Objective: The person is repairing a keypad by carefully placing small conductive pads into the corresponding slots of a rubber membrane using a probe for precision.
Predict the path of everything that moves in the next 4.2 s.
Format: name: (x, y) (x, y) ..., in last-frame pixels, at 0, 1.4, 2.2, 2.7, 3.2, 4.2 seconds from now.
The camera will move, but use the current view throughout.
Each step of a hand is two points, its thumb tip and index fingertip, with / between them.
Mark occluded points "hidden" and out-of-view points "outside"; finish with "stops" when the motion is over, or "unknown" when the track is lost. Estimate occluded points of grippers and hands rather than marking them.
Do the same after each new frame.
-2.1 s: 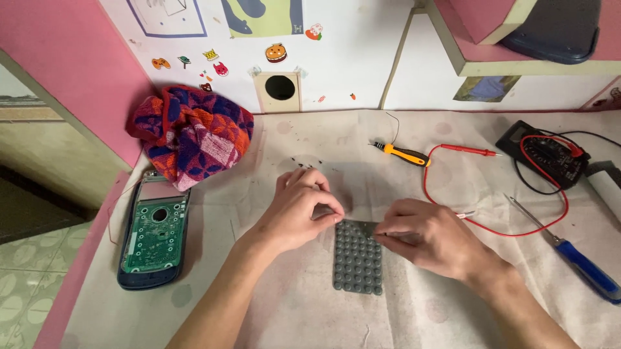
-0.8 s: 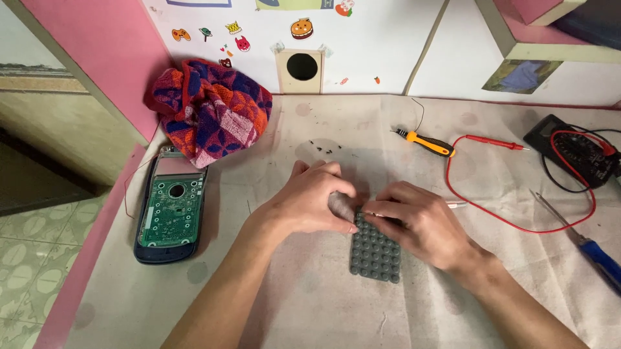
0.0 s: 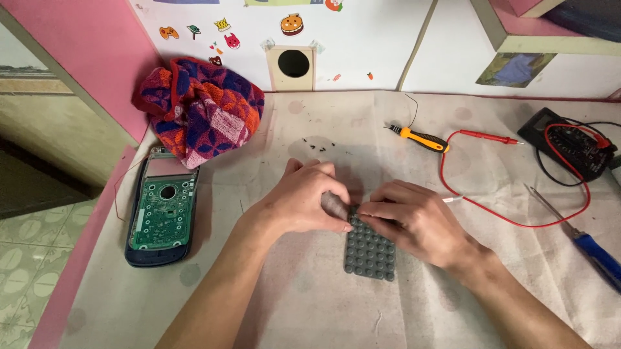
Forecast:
gray rubber keypad membrane: (371, 243) (370, 242) (469, 226) (380, 245) stops
left hand: (344, 230)/(348, 210) (346, 231)/(346, 207) (448, 212)/(454, 194) (357, 235)/(352, 210) stops
right hand: (365, 219)/(364, 216) (371, 218)/(374, 221) (488, 192)/(488, 188) (377, 218)/(377, 218) (379, 222)/(377, 220) (404, 220)/(401, 220)

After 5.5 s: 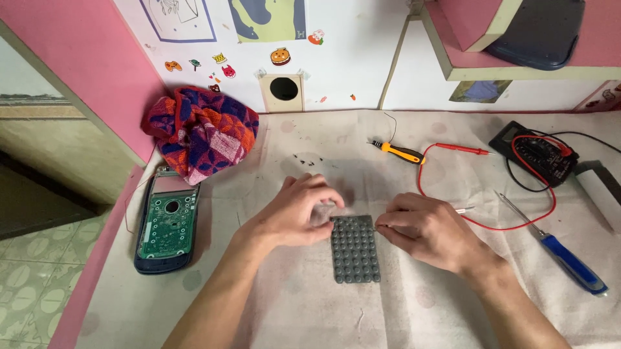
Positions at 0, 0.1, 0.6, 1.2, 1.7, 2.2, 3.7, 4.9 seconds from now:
left hand: (331, 228)/(339, 214) (339, 236)/(344, 216) (352, 228)/(356, 220) (348, 221)/(355, 219) stops
right hand: (384, 228)/(380, 230) (382, 232)/(380, 230) (385, 234)/(379, 230) (383, 234)/(378, 231) (380, 236)/(376, 236) (379, 237)/(374, 235) (371, 239)/(366, 238) (367, 237)/(368, 236)

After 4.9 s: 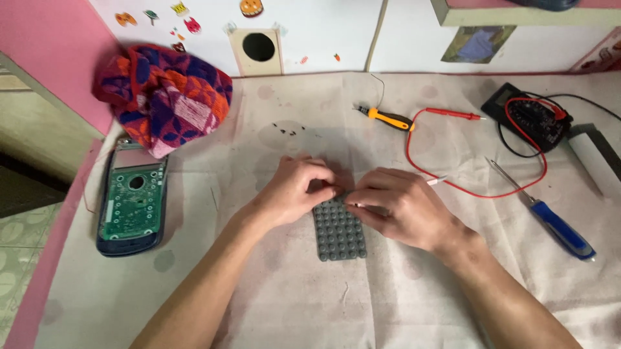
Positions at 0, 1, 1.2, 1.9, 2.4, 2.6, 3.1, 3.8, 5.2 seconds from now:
right hand: (352, 207)/(353, 206) (353, 212)/(351, 211) (352, 210)/(351, 210) (343, 209)/(342, 211) (344, 212)/(344, 213) (345, 208)/(347, 209) (344, 208)/(347, 211) (346, 210)/(346, 209) (336, 209)/(335, 211)

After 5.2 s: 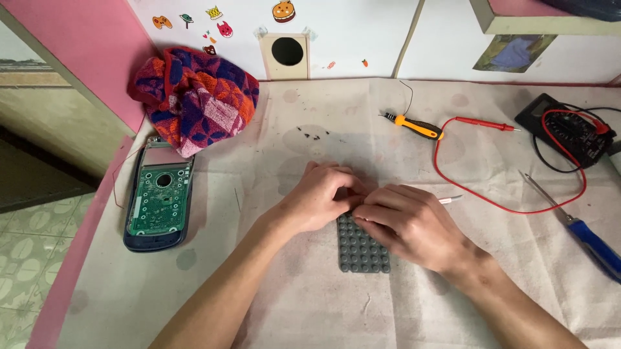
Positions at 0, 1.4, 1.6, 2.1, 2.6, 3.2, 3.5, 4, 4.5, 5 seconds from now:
left hand: (367, 200)/(366, 201) (344, 199)/(347, 199) (345, 200)/(345, 202) (351, 200)/(350, 203) (350, 200)/(350, 203) (350, 199)/(352, 201) (347, 199)/(351, 201) (354, 199)/(352, 201) (348, 199)/(354, 202) (349, 199)/(353, 199)

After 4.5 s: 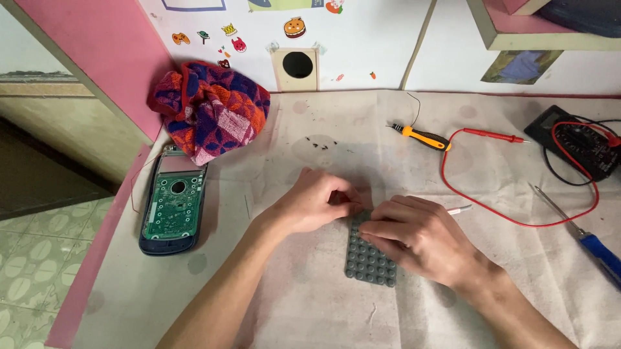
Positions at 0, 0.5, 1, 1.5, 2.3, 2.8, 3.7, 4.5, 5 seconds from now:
gray rubber keypad membrane: (373, 249) (373, 248) (370, 237) stops
left hand: (356, 208)/(362, 212) (357, 208)/(362, 208) (356, 201)/(358, 199) stops
right hand: (364, 234)/(365, 235) (362, 233)/(362, 233) (378, 220)/(376, 219) (370, 226)/(369, 227) (370, 224)/(368, 226) (368, 225)/(367, 228) (367, 223)/(368, 230) (373, 227)/(373, 228) (377, 227)/(376, 228)

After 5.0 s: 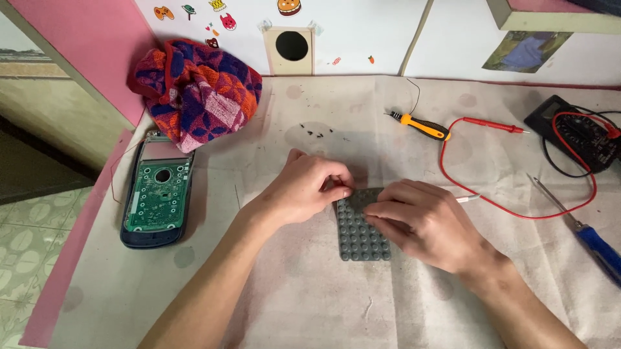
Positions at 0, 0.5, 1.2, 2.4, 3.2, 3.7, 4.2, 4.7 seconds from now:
right hand: (372, 218)/(372, 219) (371, 217)/(373, 220) (373, 210)/(373, 211) (376, 216)/(375, 216) (375, 218)/(371, 218) (376, 211)/(375, 210) (385, 210)/(387, 213) (382, 208)/(381, 212)

